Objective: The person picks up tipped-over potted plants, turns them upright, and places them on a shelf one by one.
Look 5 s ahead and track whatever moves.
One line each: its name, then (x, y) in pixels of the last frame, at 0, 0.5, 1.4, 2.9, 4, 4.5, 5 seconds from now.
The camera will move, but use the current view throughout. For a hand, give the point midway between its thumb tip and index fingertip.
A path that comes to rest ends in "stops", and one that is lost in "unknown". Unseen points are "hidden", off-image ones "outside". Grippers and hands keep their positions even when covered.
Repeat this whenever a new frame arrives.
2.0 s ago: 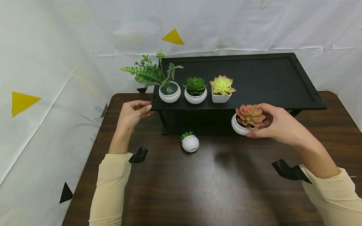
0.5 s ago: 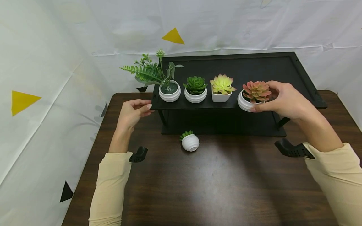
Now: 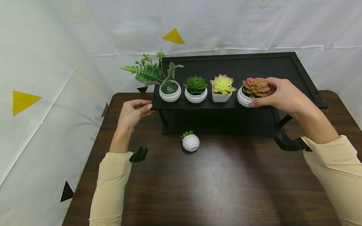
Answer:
right hand: (249, 97) (246, 93) (245, 92) (256, 97) (259, 111) (257, 114) (247, 122)

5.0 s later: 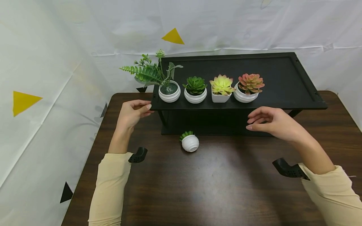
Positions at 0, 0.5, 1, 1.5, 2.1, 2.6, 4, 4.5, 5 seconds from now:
right hand: (247, 122) (233, 132) (221, 139) (210, 144) (201, 142) (198, 140) (192, 140) (193, 142) (194, 142)

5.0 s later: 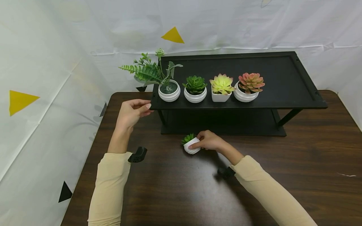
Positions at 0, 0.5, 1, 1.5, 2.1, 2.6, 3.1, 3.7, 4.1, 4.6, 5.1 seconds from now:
green succulent in round white pot: (191, 144) (192, 145) (193, 147) (196, 149) (200, 152) (200, 153) (201, 152) (207, 152) (210, 151) (214, 148) (219, 143)
right hand: (194, 142) (195, 143) (197, 146) (199, 147) (202, 151) (201, 151) (202, 152) (208, 152) (211, 151) (215, 149) (220, 144)

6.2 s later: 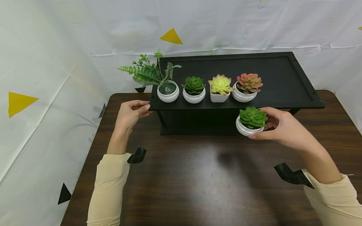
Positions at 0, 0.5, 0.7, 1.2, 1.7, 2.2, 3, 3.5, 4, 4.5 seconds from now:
green succulent in round white pot: (251, 121) (268, 108) (273, 105) (277, 99) (280, 94) (279, 91) (279, 87) stops
right hand: (249, 124) (265, 113) (270, 108) (274, 102) (275, 99) (275, 96) (274, 91) (274, 92) (277, 91) (284, 94)

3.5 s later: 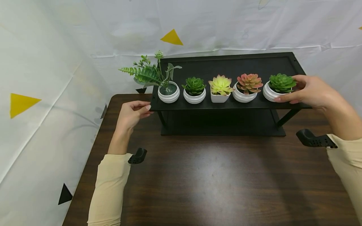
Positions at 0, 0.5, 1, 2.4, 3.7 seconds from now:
right hand: (274, 92) (277, 91) (284, 94) (288, 105) unknown

